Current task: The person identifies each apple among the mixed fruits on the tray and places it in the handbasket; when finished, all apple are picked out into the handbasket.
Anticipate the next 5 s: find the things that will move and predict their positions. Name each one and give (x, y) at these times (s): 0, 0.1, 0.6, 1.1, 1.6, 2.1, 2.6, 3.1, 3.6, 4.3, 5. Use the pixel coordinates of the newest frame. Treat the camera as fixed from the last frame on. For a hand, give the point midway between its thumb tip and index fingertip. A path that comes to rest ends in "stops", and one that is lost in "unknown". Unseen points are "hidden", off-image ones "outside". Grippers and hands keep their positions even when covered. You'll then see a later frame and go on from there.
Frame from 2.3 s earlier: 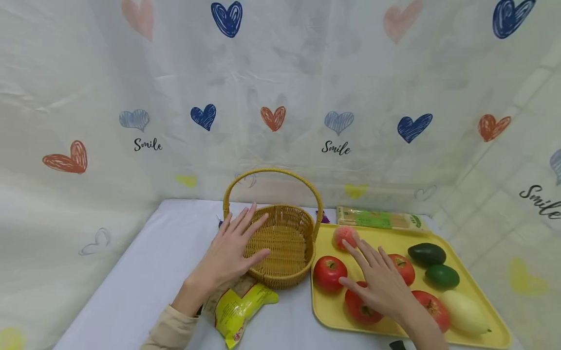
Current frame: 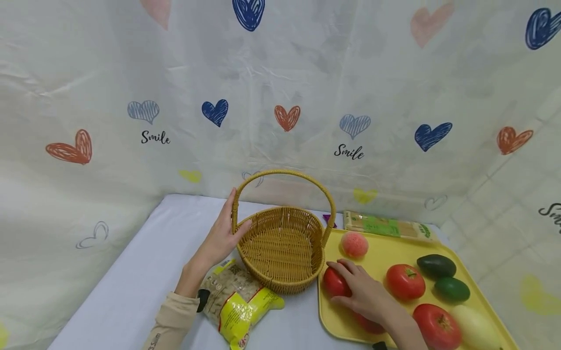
red apple: (338, 281) (339, 281) (341, 284) (336, 280) (335, 278) (329, 268) (319, 262) (299, 252) (276, 241) (267, 246) (264, 249)
right hand: (336, 282) (337, 283) (340, 288) (335, 285) (334, 281) (329, 270) (317, 264) (297, 254) (276, 244) (267, 246) (264, 249)

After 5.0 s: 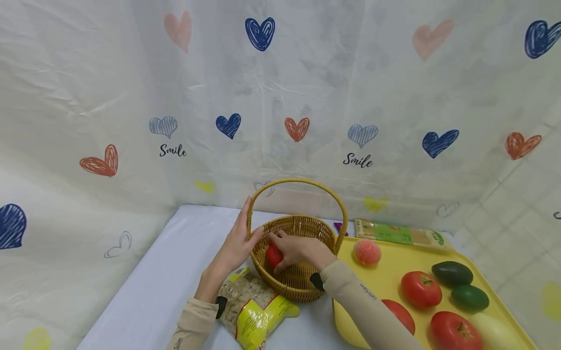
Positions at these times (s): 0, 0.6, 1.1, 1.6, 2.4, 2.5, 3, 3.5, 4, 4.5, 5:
red apple: (396, 318) (396, 318) (396, 318) (396, 318) (396, 318) (396, 318) (396, 318) (396, 318) (396, 318) (396, 318) (414, 328)
right hand: (277, 256) (277, 259) (278, 261) (278, 261) (311, 260) (319, 263) (359, 269) (367, 287) (374, 306) (377, 311) (380, 316)

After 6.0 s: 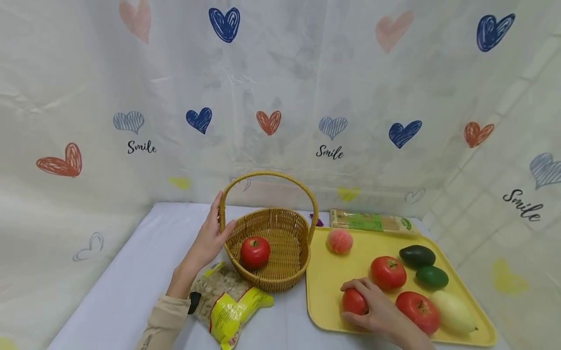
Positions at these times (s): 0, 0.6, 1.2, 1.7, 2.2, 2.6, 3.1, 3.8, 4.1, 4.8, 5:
red apple: (359, 306) (360, 304) (353, 290) (352, 292) (348, 290) (341, 287) (330, 282) (314, 271) (302, 265) (290, 250) (287, 249)
right hand: (350, 305) (359, 304) (348, 289) (347, 288) (345, 289) (338, 288) (328, 283) (315, 273) (303, 267) (289, 251) (287, 252)

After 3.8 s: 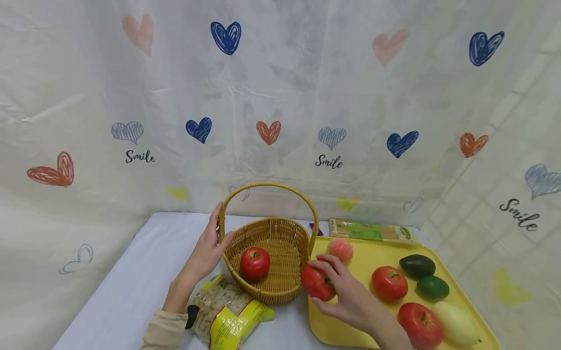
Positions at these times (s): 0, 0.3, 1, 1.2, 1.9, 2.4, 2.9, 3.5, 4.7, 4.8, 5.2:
red apple: (319, 281) (308, 275) (292, 260) (290, 259) (285, 249) (288, 253) stops
right hand: (318, 284) (306, 277) (291, 261) (289, 262) (282, 248) (285, 251) (286, 252) (286, 254) (296, 272) (298, 275) (302, 280)

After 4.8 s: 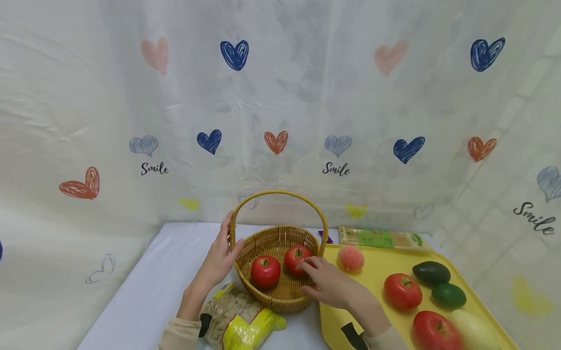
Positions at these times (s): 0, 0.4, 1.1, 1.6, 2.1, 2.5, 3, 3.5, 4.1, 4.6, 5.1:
right hand: (308, 281) (311, 286) (322, 279) (366, 268) (388, 271) (391, 279) unknown

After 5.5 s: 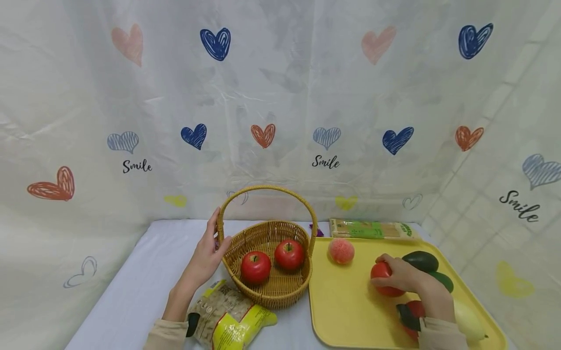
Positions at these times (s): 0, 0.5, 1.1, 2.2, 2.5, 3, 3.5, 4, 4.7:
red apple: (387, 279) (367, 277) (330, 281) (318, 269) (314, 270) (304, 267) (287, 258) (273, 248) (263, 240)
right hand: (381, 273) (362, 274) (326, 279) (316, 270) (311, 272) (302, 270) (287, 260) (272, 253) (263, 244)

